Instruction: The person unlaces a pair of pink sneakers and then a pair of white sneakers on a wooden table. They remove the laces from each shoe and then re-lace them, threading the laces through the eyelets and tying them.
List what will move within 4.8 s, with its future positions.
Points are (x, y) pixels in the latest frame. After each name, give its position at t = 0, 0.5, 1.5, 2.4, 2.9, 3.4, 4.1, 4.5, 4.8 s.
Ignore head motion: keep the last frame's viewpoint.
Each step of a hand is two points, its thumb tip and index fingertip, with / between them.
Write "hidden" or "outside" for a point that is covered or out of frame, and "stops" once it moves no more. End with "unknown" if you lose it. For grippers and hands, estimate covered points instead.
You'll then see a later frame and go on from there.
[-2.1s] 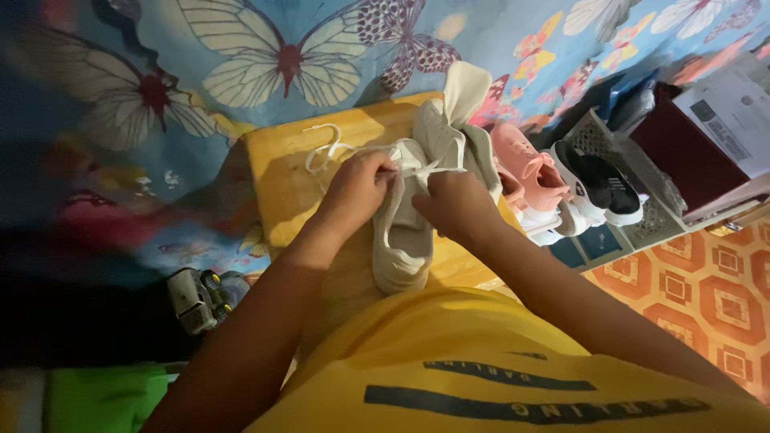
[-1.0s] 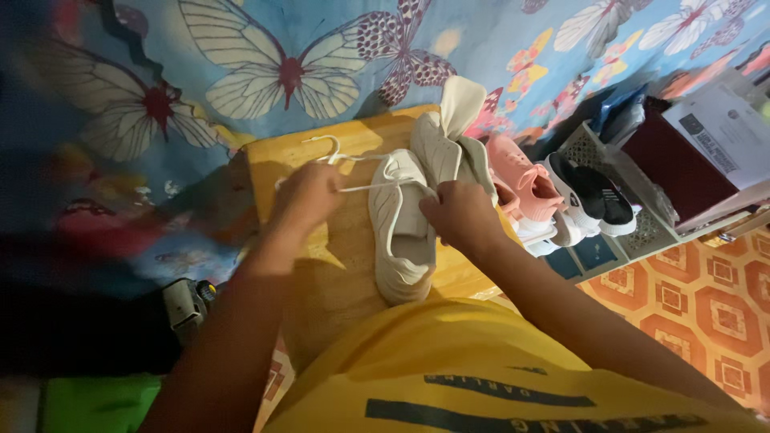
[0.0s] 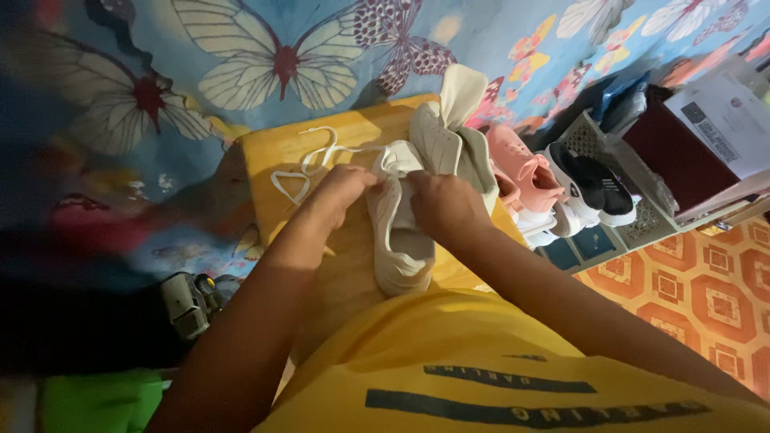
white shoelace: (373, 176) (387, 170) (397, 149) (514, 65) (480, 63) (409, 67) (457, 95) (408, 115) (382, 148)
left hand: (379, 180)/(382, 182) (400, 132)/(400, 139) (393, 161)/(394, 160) (519, 73)/(511, 74) (474, 71)/(468, 73) (405, 74)/(406, 72) (441, 26)/(469, 44) (437, 32)/(447, 58) (398, 18)/(399, 20)
right hand: (418, 192)/(412, 183) (415, 164)/(418, 160) (416, 75)/(416, 69) outside outside unknown

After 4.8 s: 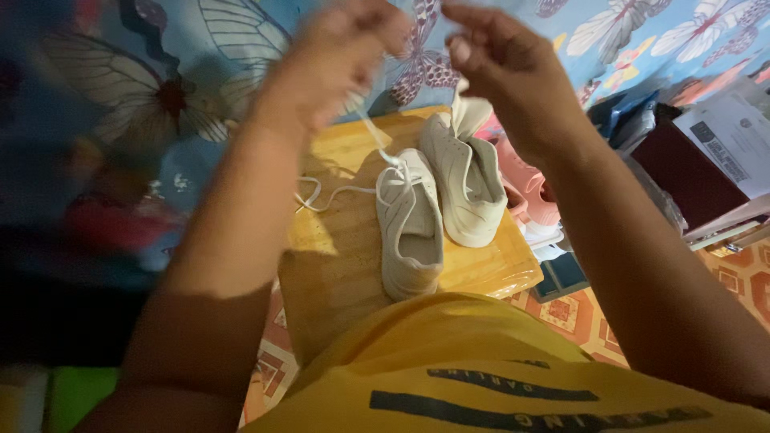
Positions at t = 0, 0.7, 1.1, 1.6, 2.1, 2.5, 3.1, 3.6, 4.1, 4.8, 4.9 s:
white shoelace: (387, 156) (413, 181) (418, 185) (418, 182) (423, 184) (425, 182) (427, 185) (425, 182) (430, 183) (451, 182) (454, 182)
left hand: (407, 35)/(408, 37) (410, 174)/(405, 171) (415, 188)/(410, 181) (413, 181)/(409, 181) (417, 186)/(412, 185) (419, 186)/(413, 184) (418, 190)/(415, 186) (420, 188)/(420, 184) (418, 196)/(413, 183) (421, 195)/(401, 166) (422, 189)/(396, 163)
right hand: (461, 59)/(451, 41) (432, 192)/(430, 194) (442, 194)/(432, 188) (439, 192)/(431, 193) (423, 193)/(429, 193) (441, 189)/(438, 187) (441, 193)/(439, 185) (439, 180)/(434, 178) (451, 178)/(455, 168) (587, 176)/(593, 178) (528, 176)/(521, 154)

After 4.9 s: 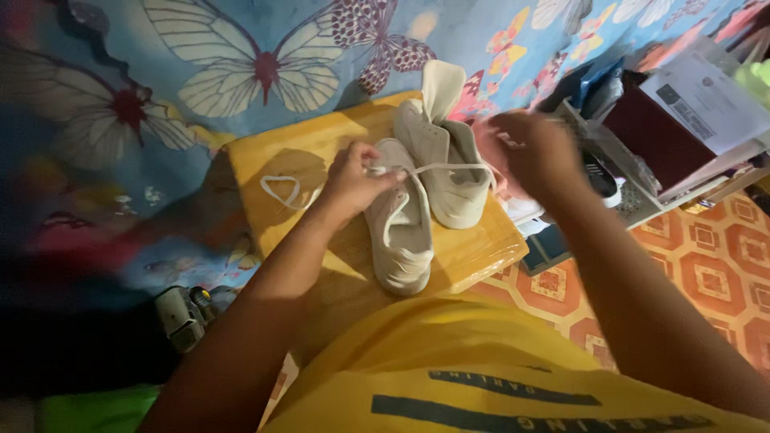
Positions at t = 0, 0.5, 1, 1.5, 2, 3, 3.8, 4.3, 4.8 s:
white shoelace: (433, 167) (410, 170) (416, 174) (407, 179) (405, 175) (399, 180) (409, 182) stops
left hand: (401, 178)/(372, 153) (418, 218)/(352, 142) (396, 180)/(380, 152) (384, 175)/(393, 171) (389, 182)/(394, 174) (389, 177)/(386, 166) (396, 191)/(400, 175) (403, 190)/(402, 175) (401, 184)/(401, 164)
right hand: (506, 153)/(497, 132) (461, 158)/(465, 158) (462, 150)/(456, 140) (418, 184)/(416, 177) (421, 182)/(422, 174) (416, 186)/(411, 177) (422, 187)/(421, 181) stops

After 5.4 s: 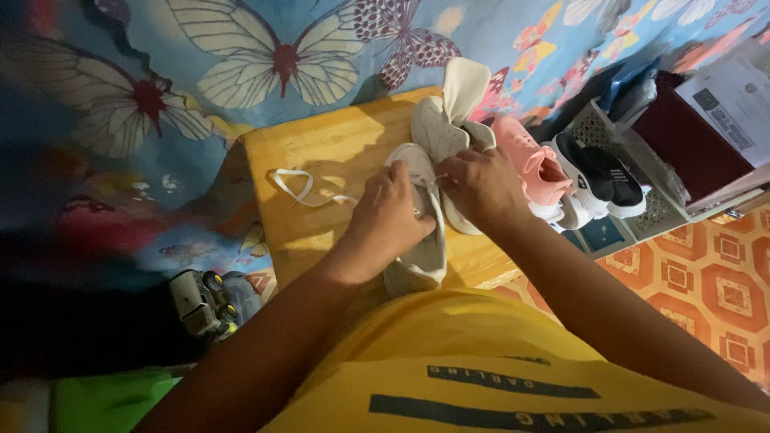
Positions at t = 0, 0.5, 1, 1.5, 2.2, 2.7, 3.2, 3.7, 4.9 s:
white sneaker: (415, 223) (401, 204) stops
white shoelace: (431, 179) (429, 169) (489, 140) (440, 113) (450, 158) (410, 152) (398, 160) stops
left hand: (428, 215)/(403, 166) (388, 171)/(387, 145) (475, 157)/(481, 123) (414, 118)/(415, 119) (406, 134)/(396, 135) (405, 174)/(393, 167) (376, 167)/(388, 163) (376, 168)/(389, 163) (384, 164)/(392, 164)
right hand: (442, 182)/(441, 175) (451, 177)/(449, 178) (515, 150)/(494, 134) (697, 95)/(677, 108) (681, 39)/(677, 47) (424, 140)/(425, 147) (414, 164)/(420, 162) (408, 157)/(415, 154) (400, 160)/(406, 157)

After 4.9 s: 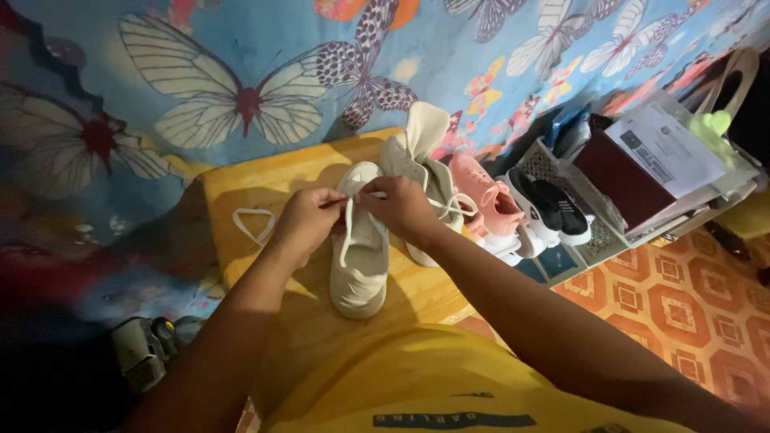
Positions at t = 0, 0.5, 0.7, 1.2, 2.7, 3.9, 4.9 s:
white shoelace: (357, 197) (353, 200) (342, 202) (327, 212) (305, 211) (342, 205) (350, 200)
left hand: (344, 203)/(352, 203) (340, 206)/(342, 206) (321, 215)/(320, 216) (306, 214)/(305, 196) (276, 214)/(273, 213) (325, 211)/(327, 204) (341, 208)/(341, 199)
right hand: (359, 200)/(365, 196) (361, 197)/(366, 195) (369, 195)/(374, 191) (373, 199)/(375, 196) (372, 200)/(365, 194) (378, 198)/(370, 188) (383, 192)/(377, 183)

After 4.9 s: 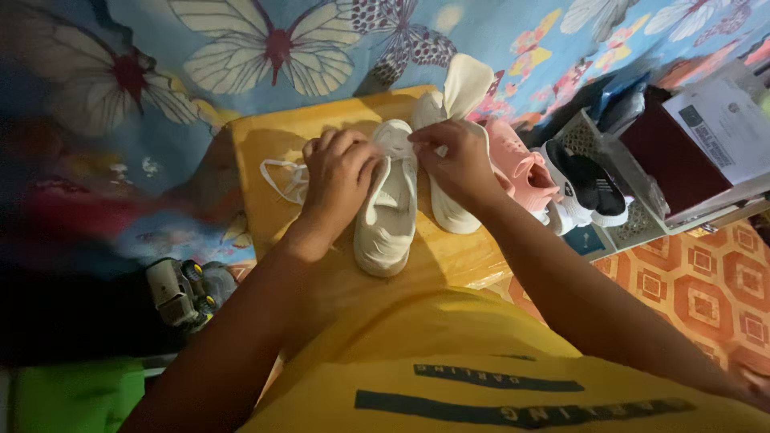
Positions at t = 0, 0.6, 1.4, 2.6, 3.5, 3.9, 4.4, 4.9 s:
white sneaker: (386, 200) (388, 204) (385, 205) (386, 218) (386, 218) (386, 218) (386, 218) (382, 203)
white shoelace: (385, 153) (380, 162) (377, 149) (457, 73) (374, 158) (396, 125) (331, 150) (390, 158)
left hand: (375, 160)/(376, 150) (363, 169)/(365, 172) (375, 181)/(359, 182) (435, 98)/(434, 69) (350, 85)/(356, 72) (409, 79)/(422, 84) (331, 48)/(333, 49) (388, 153)/(393, 155)
right hand: (420, 146)/(414, 137) (408, 170)/(402, 148) (383, 155)/(381, 142) outside (438, 68)/(409, 60) (429, 51)/(406, 14) (400, 141)/(397, 119) (411, 176)/(408, 157)

